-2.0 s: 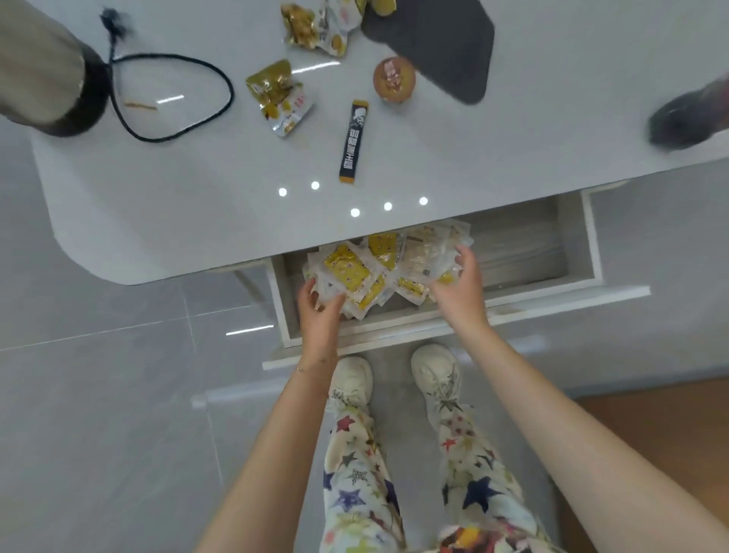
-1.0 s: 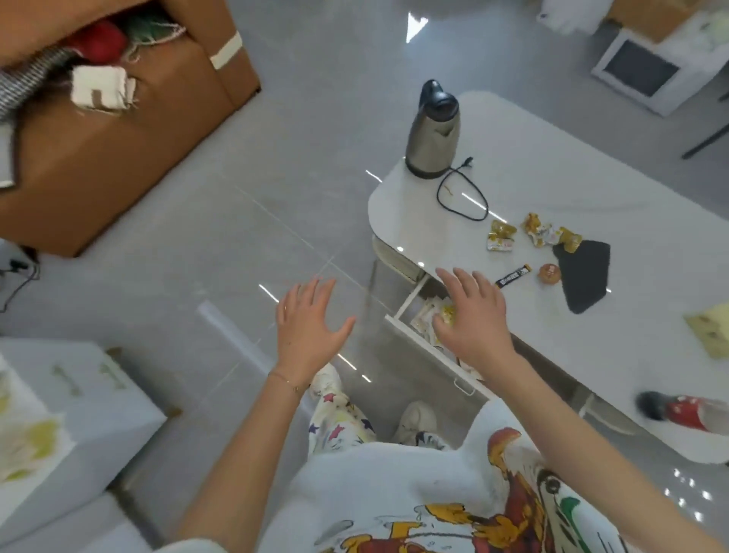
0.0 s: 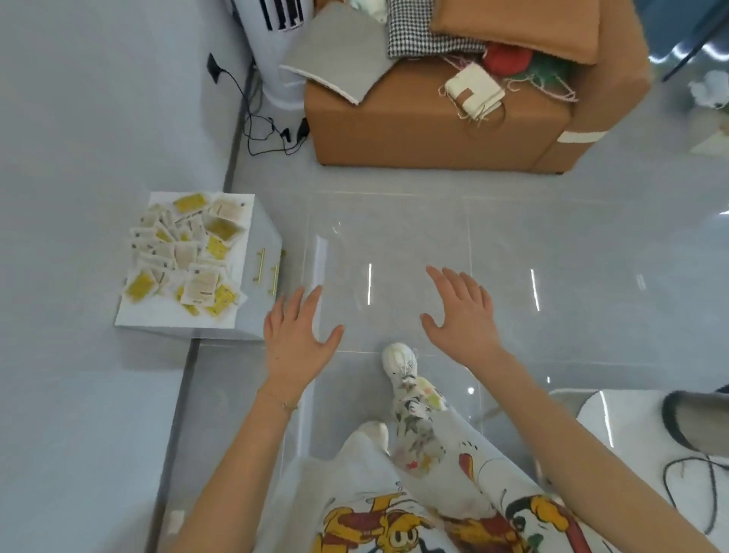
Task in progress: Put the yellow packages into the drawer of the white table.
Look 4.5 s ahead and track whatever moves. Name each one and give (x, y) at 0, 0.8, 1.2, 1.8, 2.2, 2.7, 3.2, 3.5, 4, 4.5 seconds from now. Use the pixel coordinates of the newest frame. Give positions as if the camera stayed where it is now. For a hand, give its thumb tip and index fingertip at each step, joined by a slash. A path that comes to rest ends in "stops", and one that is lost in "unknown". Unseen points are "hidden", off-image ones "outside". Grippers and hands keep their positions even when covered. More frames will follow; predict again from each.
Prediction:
bunch of packets with beige printed back on top: (202, 283) (202, 283) (202, 283) (202, 283) (202, 283) (199, 286) (182, 289) (156, 287) (130, 268) (103, 271)
bunch of yellow packets with white borders: (190, 204) (190, 204) (190, 204) (190, 204) (190, 204) (189, 204) (175, 180) (172, 218) (136, 217) (95, 206)
left hand: (342, 325)/(317, 290) (219, 277)/(177, 276) (156, 253)/(122, 261) (155, 274)/(123, 288) (200, 286)/(175, 315) (206, 289)/(188, 314) (187, 293)/(178, 307) (165, 292)/(156, 300) (139, 271)/(131, 284) (116, 275)/(110, 298)
right hand: (424, 312)/(433, 266) (295, 195)/(276, 162) (219, 169)/(198, 138) (191, 188)/(179, 173) (187, 207)/(195, 186) (195, 206)/(193, 198) (179, 184)/(178, 177) (173, 219)/(169, 211) (139, 217)/(127, 208) (97, 207)/(72, 202)

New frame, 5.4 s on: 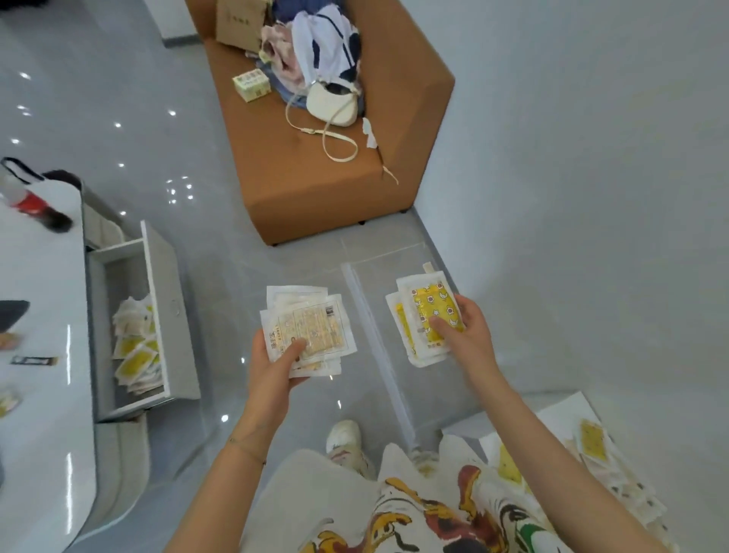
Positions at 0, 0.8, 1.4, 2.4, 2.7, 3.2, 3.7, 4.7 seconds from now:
bunch of packets with beige printed back on top: (305, 328) (141, 277) (35, 317) (96, 344) (129, 343) (117, 336) (14, 300) hidden
bunch of yellow packets with white borders: (428, 315) (244, 201) (89, 175) (97, 249) (120, 281) (105, 286) (1, 260) hidden
left hand: (303, 341)/(289, 323) (143, 283)/(121, 285) (41, 319)/(22, 332) (101, 344)/(96, 356) (128, 342)/(131, 355) (119, 335)/(112, 353) (9, 304)/outside (141, 438)/(159, 503)
right hand: (431, 320)/(446, 297) (244, 199)/(244, 182) (90, 174)/(85, 159) (92, 247)/(90, 240) (122, 277)/(118, 274) (109, 288)/(100, 283) (1, 269)/outside (75, 443)/(24, 509)

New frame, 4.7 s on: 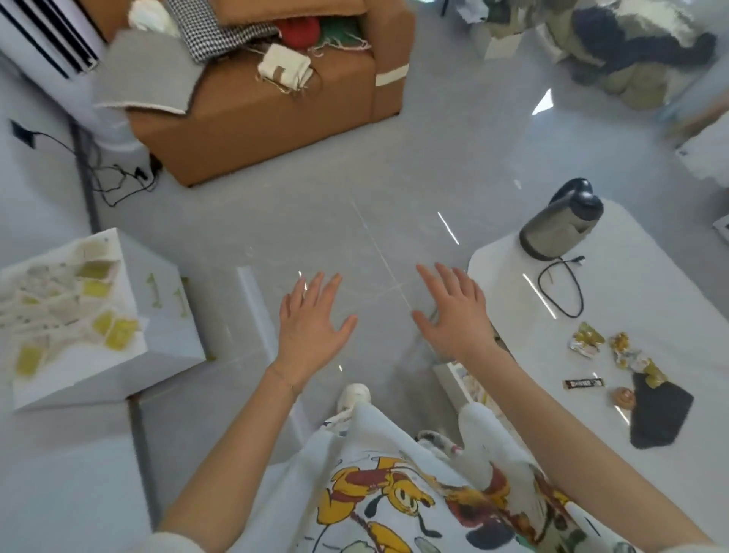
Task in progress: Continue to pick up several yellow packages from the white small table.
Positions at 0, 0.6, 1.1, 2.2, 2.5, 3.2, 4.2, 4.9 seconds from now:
bunch of yellow packets with white borders: (120, 333) (120, 333) (120, 333) (120, 333) (120, 333) (106, 329) (88, 316) (41, 328)
bunch of packets with beige printed back on top: (95, 251) (95, 251) (95, 251) (95, 251) (95, 251) (100, 266) (94, 268) (41, 269)
left hand: (354, 315)/(336, 275) (192, 231)/(158, 215) (79, 221)/(29, 225) (34, 311)/outside (109, 324)/(73, 348) (107, 325)/(96, 344) (79, 318)/(82, 324) (37, 330)/(37, 341)
right hand: (416, 308)/(424, 264) (254, 192)/(246, 150) (104, 165)/(77, 136) (37, 237)/(26, 221) (78, 264)/(63, 246) (96, 273)/(84, 260) (82, 274)/(79, 265) (22, 274)/(19, 268)

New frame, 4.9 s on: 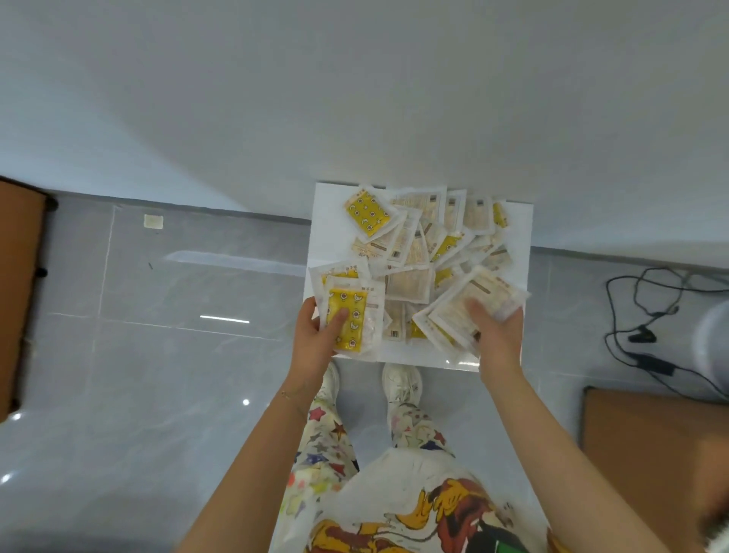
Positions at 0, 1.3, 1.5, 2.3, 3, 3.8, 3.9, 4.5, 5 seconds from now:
bunch of yellow packets with white borders: (347, 312) outside outside outside outside outside outside outside outside
bunch of packets with beige printed back on top: (475, 308) outside outside outside outside outside outside outside hidden
left hand: (346, 308)/(336, 297) outside outside outside outside outside outside outside outside
right hand: (466, 301)/(488, 287) outside outside outside outside outside outside outside outside

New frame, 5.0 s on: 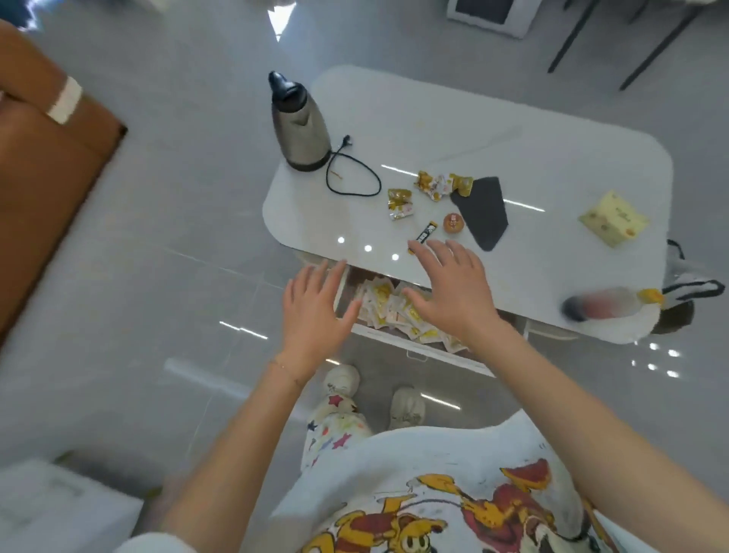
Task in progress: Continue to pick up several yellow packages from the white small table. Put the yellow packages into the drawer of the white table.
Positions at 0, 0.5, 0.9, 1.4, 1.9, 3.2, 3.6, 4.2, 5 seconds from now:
left hand: (359, 296)/(340, 260) (79, 365)/(65, 332) outside outside outside outside outside outside outside
right hand: (405, 284)/(413, 237) (151, 322)/(132, 272) outside outside outside outside outside outside outside

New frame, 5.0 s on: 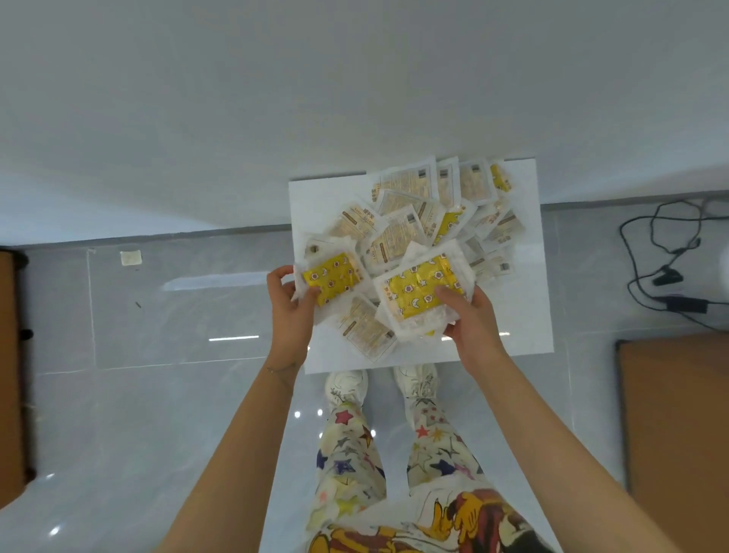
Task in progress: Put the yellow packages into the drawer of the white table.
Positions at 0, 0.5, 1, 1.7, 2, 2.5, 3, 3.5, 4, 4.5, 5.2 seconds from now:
bunch of yellow packets with white borders: (331, 277) (268, 353) outside outside outside outside outside outside outside outside outside
bunch of yellow packets with white borders: (423, 287) (427, 324) outside outside outside outside outside outside outside outside outside
left hand: (315, 286)/(298, 271) (243, 383)/(214, 351) outside outside outside outside outside outside outside outside outside
right hand: (433, 291)/(437, 272) (446, 319)/(461, 269) outside outside outside outside outside outside outside outside outside

